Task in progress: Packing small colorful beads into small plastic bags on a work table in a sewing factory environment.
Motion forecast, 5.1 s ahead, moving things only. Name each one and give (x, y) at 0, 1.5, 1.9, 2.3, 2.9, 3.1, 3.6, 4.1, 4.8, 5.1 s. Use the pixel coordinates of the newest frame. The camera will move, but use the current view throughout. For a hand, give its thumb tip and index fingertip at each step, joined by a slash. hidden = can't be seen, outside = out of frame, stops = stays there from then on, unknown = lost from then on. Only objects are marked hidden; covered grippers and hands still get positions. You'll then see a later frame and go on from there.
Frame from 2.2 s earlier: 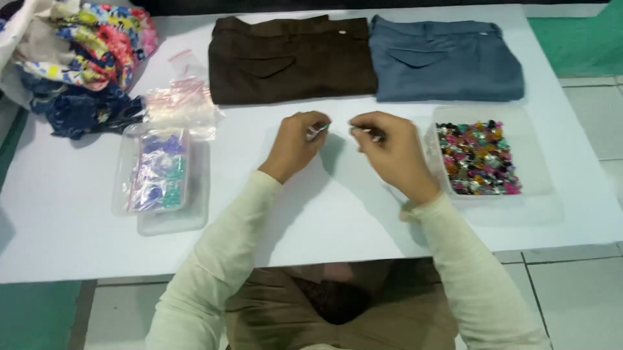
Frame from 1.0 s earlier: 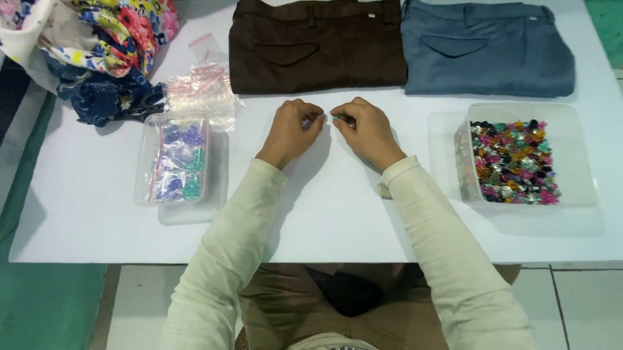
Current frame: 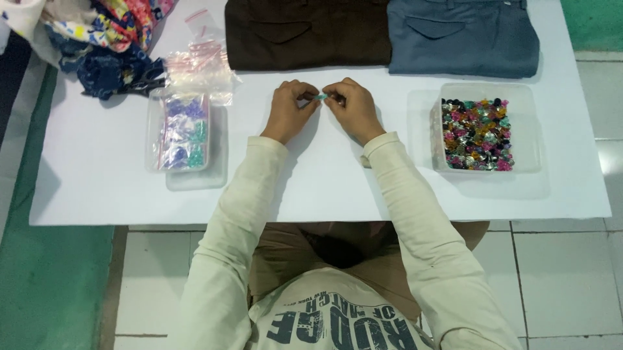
left hand: (316, 100)/(318, 95) (352, 93)/(358, 84) (472, 130)/(484, 120) (477, 130)/(483, 131) (465, 123)/(482, 117) (469, 148)/(484, 140) (486, 119)/(485, 118) (469, 125)/(476, 116) (489, 122)/(494, 122) (489, 123)/(492, 122)
right hand: (328, 99)/(324, 91) (361, 134)/(359, 119) (516, 133)/(510, 119) (516, 160)/(507, 162) (538, 136)/(524, 128) (535, 138)/(521, 130) (526, 126)/(513, 115) (514, 115)/(505, 117) (533, 129)/(522, 132) (534, 130)/(523, 136)

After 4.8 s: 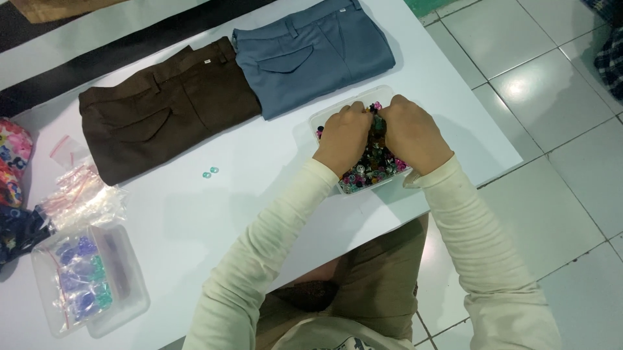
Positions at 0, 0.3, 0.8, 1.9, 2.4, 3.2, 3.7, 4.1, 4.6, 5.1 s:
teal translucent bead: hidden hidden hidden hidden hidden hidden hidden hidden (332, 126) (212, 188)
teal translucent bead: hidden hidden hidden hidden hidden hidden hidden (359, 115) (355, 121) (271, 185)
left hand: (359, 127)/(363, 126) (362, 127)/(363, 125) (372, 125)/(381, 103) (363, 146)/(367, 144) (364, 137)/(369, 126) (360, 118)/(363, 112) (338, 131)/(343, 130) (336, 126)/(344, 117) (325, 130)/(332, 122) (204, 198)/(204, 191)
right hand: (393, 122)/(387, 126) (395, 121)/(391, 128) (390, 113)/(388, 130) (393, 140)/(394, 145) (373, 138)/(374, 126) (365, 128)/(365, 113) (374, 132)/(360, 125) (358, 120)/(351, 123) (356, 121)/(348, 118) (262, 200)/(254, 187)

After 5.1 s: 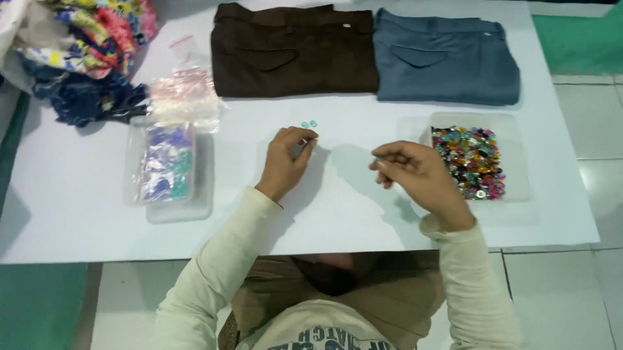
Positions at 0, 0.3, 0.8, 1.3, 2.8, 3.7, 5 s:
teal translucent bead: (315, 138) (303, 134) stops
teal translucent bead: (376, 158) (325, 135) (314, 129) stops
left hand: (313, 143)/(317, 137) (297, 139)/(301, 134) (303, 134)/(306, 131) (297, 130)/(297, 122) (295, 126)/(291, 108) (413, 173)/(425, 162) (444, 135)/(447, 137)
right hand: (379, 166)/(374, 152) (323, 138)/(320, 130) (312, 129)/(309, 125) (318, 130)/(316, 122) (330, 122)/(326, 106) (377, 233)/(376, 217) (490, 141)/(487, 135)

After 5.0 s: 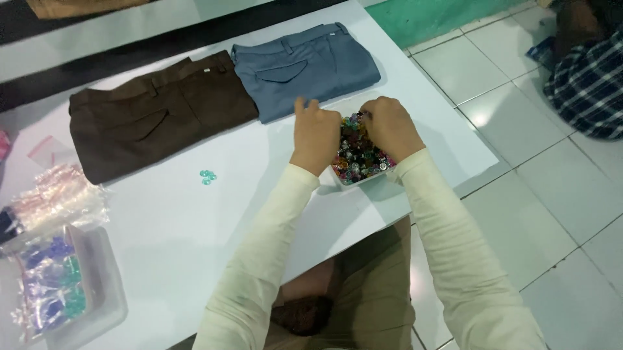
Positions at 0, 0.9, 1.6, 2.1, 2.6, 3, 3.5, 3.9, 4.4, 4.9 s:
left hand: (328, 130)/(331, 130) (338, 138)/(340, 142) (355, 118)/(362, 115) (290, 167)/(294, 161) (200, 198)/(197, 192) (194, 191)/(196, 184) (191, 192)/(195, 187) (199, 191)/(197, 178) (326, 190)/(320, 157) (321, 175)/(318, 141)
right hand: (366, 119)/(362, 115) (373, 126)/(361, 124) (374, 125)/(368, 115) (293, 151)/(291, 149) (208, 185)/(206, 180) (204, 191)/(203, 180) (212, 188)/(207, 182) (216, 180)/(211, 177) (358, 147)/(356, 141) (332, 130)/(330, 122)

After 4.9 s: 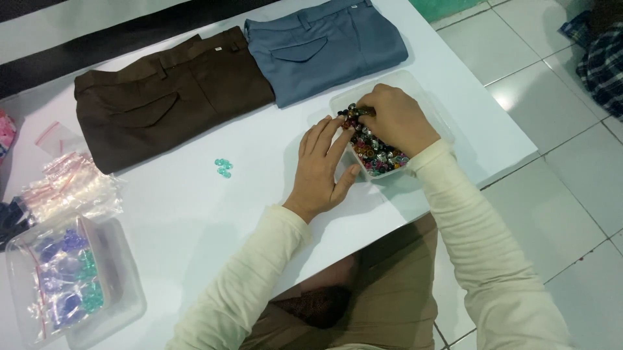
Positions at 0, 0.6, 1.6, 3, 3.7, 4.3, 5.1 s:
teal translucent bead: hidden (374, 107) (258, 158) (233, 177) stops
left hand: (357, 166)/(353, 130) (354, 163)/(348, 133) (234, 167)/(225, 151) (207, 184)/(206, 175) (212, 184)/(205, 167) (219, 200)/(195, 173) (407, 154)/(420, 130)
right hand: (363, 117)/(361, 107) (373, 115)/(371, 105) (250, 167)/(243, 163) (232, 167)/(222, 161) (235, 179)/(224, 161) (260, 192)/(256, 168) (372, 274)/(365, 247)

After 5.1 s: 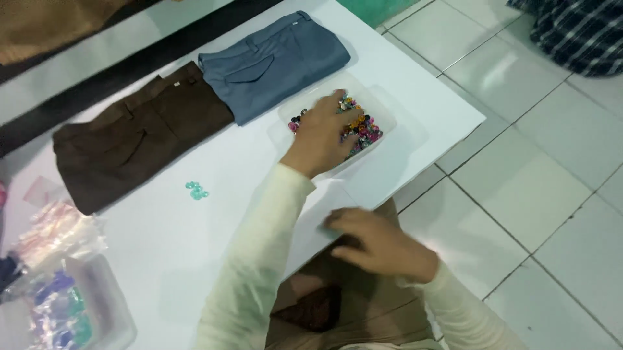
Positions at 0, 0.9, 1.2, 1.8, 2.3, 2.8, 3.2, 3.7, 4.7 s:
left hand: (354, 138)/(360, 114) (314, 130)/(316, 133) (308, 125)/(311, 122) (306, 124)/(309, 125) (311, 117)/(315, 113) (311, 123)/(315, 120) (309, 122)/(318, 118) (309, 121)/(318, 113) (306, 116)/(316, 109)
right hand: (331, 252)/(324, 229) (330, 147)/(325, 143) (339, 124)/(331, 113) (343, 123)/(337, 123) (343, 119)/(334, 105) (346, 118)/(342, 110) (350, 125)/(342, 126) (348, 103)/(325, 84) (343, 116)/(331, 111)

